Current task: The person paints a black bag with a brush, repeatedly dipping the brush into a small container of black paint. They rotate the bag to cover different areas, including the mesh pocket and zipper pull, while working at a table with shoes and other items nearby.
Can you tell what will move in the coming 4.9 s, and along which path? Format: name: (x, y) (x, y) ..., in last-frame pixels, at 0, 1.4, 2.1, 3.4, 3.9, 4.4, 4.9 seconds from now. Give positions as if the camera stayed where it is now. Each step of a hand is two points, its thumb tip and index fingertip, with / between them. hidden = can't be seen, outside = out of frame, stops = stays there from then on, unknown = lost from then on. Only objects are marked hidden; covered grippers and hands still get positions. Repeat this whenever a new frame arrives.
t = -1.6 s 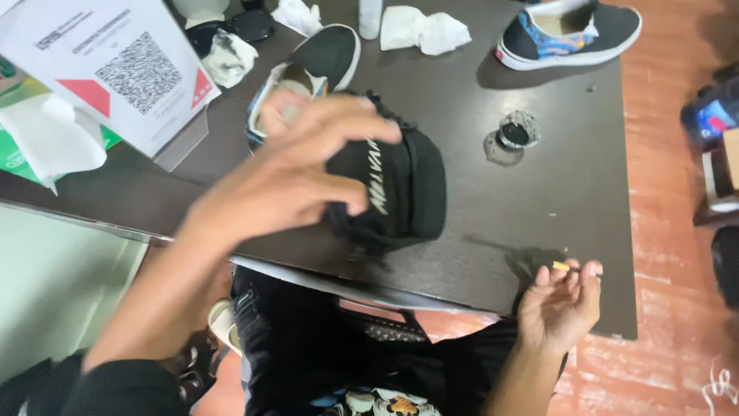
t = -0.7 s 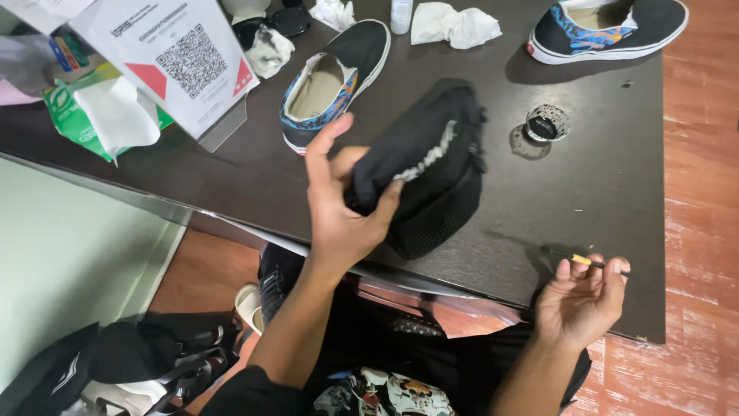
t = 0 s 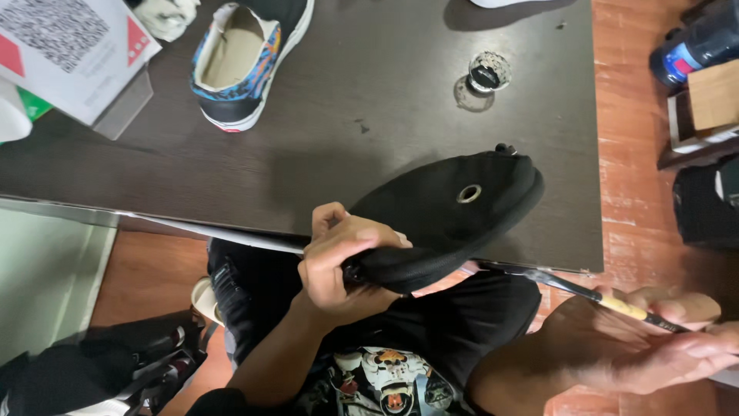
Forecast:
black sling bag with white lettering: (445, 220) (460, 221) (452, 226) (454, 221) (449, 192) (445, 178) (466, 201)
thin black paintbrush with yellow band: (629, 311) (632, 286) (617, 347) (570, 350) (586, 289) (600, 247) (620, 318)
left hand: (401, 249)/(369, 239) (425, 251)/(381, 243) (415, 259)/(386, 239) (448, 267)/(390, 233) (407, 224)/(379, 189) (413, 220)/(385, 175) (454, 266)/(431, 212)
right hand: (700, 337)/(718, 320) (656, 302)/(683, 317) (715, 404)/(718, 408) (647, 389)/(648, 385) (616, 298)/(661, 312) (641, 264)/(651, 287) (652, 328)/(668, 352)

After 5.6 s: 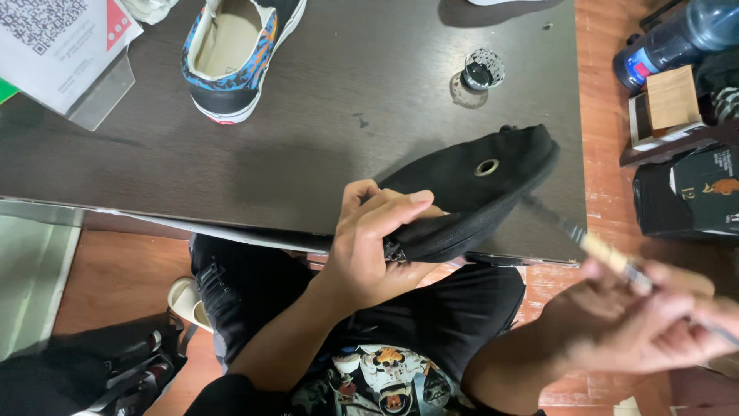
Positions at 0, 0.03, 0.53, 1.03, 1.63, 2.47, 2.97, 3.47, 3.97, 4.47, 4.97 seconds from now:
black sling bag with white lettering: (468, 194) (468, 195) (464, 179) (457, 184) (457, 168) (444, 165) (450, 182) (448, 181) (442, 177) (381, 155) (357, 126)
thin black paintbrush with yellow band: (635, 275) (624, 296) (610, 246) (578, 299) (577, 276) (573, 329) (610, 326) (559, 316) (619, 327) (561, 231) (632, 129)
left hand: (463, 260)/(430, 203) (463, 259)/(429, 203) (424, 222)/(408, 182) (430, 223)/(412, 182) (427, 232)/(412, 157) (402, 206)/(349, 169) (404, 223)/(364, 185) (400, 223)/(355, 181) (395, 220)/(344, 175) (364, 199)/(299, 129) (360, 186)/(337, 149)
right hand: (667, 292)/(702, 305) (648, 298)/(709, 321) (647, 266)/(651, 279) (636, 297)/(644, 316) (637, 291)/(651, 306) (610, 348)/(558, 317) (678, 359)/(669, 339) (590, 341)/(629, 361) (691, 380)/(663, 341) (590, 242)/(600, 246) (662, 125)/(666, 151)

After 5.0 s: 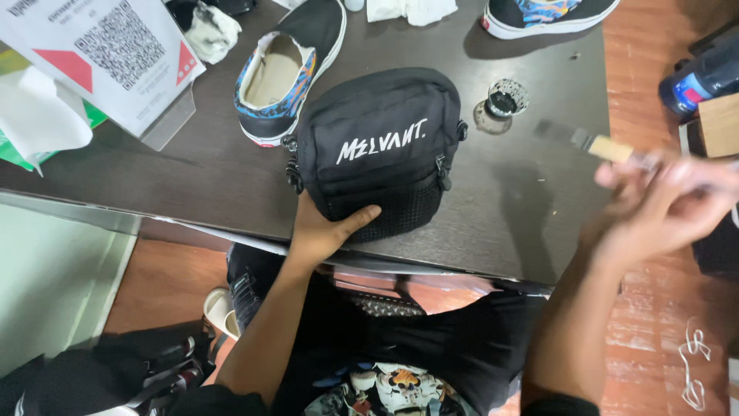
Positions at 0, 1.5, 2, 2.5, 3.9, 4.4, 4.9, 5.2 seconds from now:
black sling bag with white lettering: (376, 154) (408, 58) (386, 50) (386, 65) (377, 75) (383, 81) (423, 109) (437, 122)
thin black paintbrush with yellow band: (644, 161) (581, 81) (586, 86) (576, 91) (582, 90) (585, 89) (627, 147) (561, 215)
left hand: (377, 208)/(358, 174) (399, 103)/(381, 75) (359, 80)/(368, 54) (346, 89)/(382, 97) (337, 82)/(373, 87) (341, 94)/(374, 94) (379, 104)/(402, 118) (390, 116)/(408, 132)
right hand: (675, 158)/(681, 183) (582, 74)/(595, 77) (587, 77)/(598, 81) (574, 82)/(585, 84) (577, 84)/(585, 85) (584, 79)/(594, 84) (683, 141)/(687, 148) (602, 221)/(622, 223)

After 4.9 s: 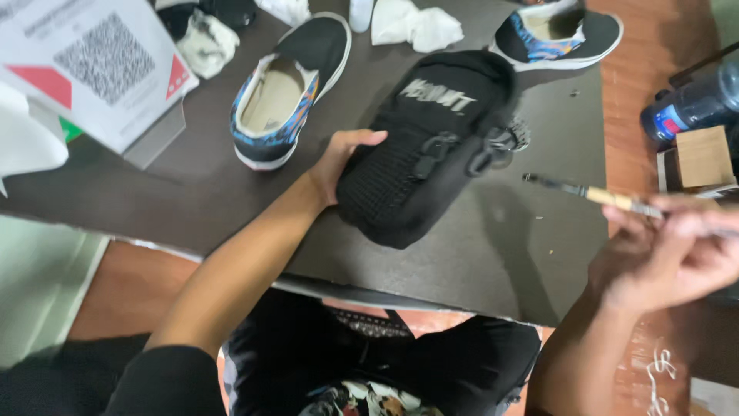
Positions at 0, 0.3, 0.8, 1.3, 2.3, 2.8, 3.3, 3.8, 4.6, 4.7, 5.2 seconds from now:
black sling bag with white lettering: (427, 144) (441, 159) (440, 164) (441, 165) stops
thin black paintbrush with yellow band: (635, 206) (569, 276) (546, 267) (558, 255) (535, 290) (547, 265) (545, 282) (555, 254) (573, 283) (536, 295) (553, 285)
left hand: (382, 137)/(405, 151) (392, 149)/(410, 166) (395, 154)/(413, 172) stops
right hand: (694, 209)/(696, 214) (614, 292)/(633, 293) (567, 273)/(599, 279) (586, 264)/(614, 269) (550, 300)/(588, 303) (564, 267)/(593, 271) (562, 280)/(587, 290) (572, 255)/(597, 262) (597, 286)/(619, 291) (550, 294)/(578, 304) (574, 293)/(603, 303)

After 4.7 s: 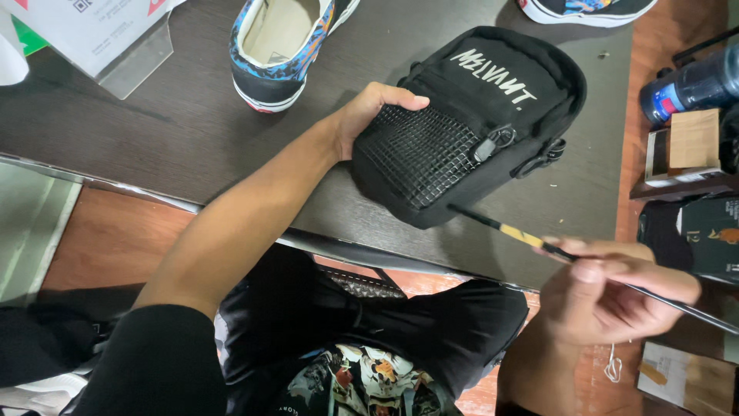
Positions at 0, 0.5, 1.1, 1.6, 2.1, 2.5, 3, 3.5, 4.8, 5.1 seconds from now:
black sling bag with white lettering: (466, 125) (467, 122) (467, 118) (466, 115) (467, 118) (468, 117) (456, 57) (502, 143) (465, 94) (449, 123)
thin black paintbrush with yellow band: (572, 258) (594, 248) (549, 272) (558, 271) (578, 249) (543, 253) outside outside outside (688, 2)
left hand: (422, 106)/(434, 127) (422, 104)/(436, 123) (421, 99)/(444, 120) (419, 96)/(443, 116) (421, 97)/(443, 120) (422, 98)/(440, 119) (413, 77)/(406, 62) (425, 127)/(426, 147) (457, 114)/outside (422, 117)/(437, 58)
right hand: (590, 257)/(617, 269) (622, 257)/(647, 269) (557, 287)/(597, 295) (575, 277)/(608, 295) (596, 261)/(625, 265) (559, 255)/(591, 266) outside (723, 155)/(712, 138) (472, 24)/(486, 14) (697, 44)/(671, 7)

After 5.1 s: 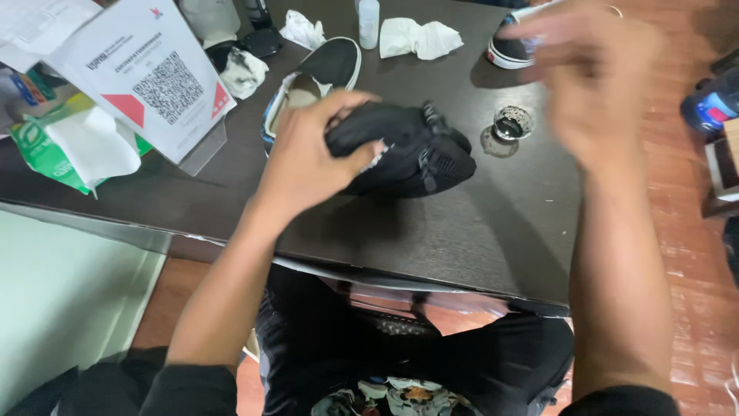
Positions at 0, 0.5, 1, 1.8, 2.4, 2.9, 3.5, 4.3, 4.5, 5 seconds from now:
black sling bag with white lettering: (398, 150) (408, 144) (388, 190) (403, 205) (402, 166) (403, 130) (408, 142) stops
thin black paintbrush with yellow band: (543, 40) (611, 102) (582, 111) (578, 112) (590, 114) (584, 119) (529, 180) (531, 174) (509, 184) (516, 182)
left hand: (378, 149)/(379, 108) (388, 134)/(366, 139) (337, 209)/(326, 206) (359, 219)/(353, 218) (361, 176)/(352, 182) (372, 145)/(363, 151) (376, 164)/(362, 161) (380, 166)/(367, 160) stops
right hand: (568, 64)/(527, 47) (650, 87)/(612, 104) (572, 113)/(580, 109) (567, 109)/(578, 107) (581, 111)/(593, 107) (584, 113)/(596, 113) (546, 178)/(556, 182) (549, 172)/(557, 176) (524, 181)/(536, 187) (530, 179)/(541, 185)

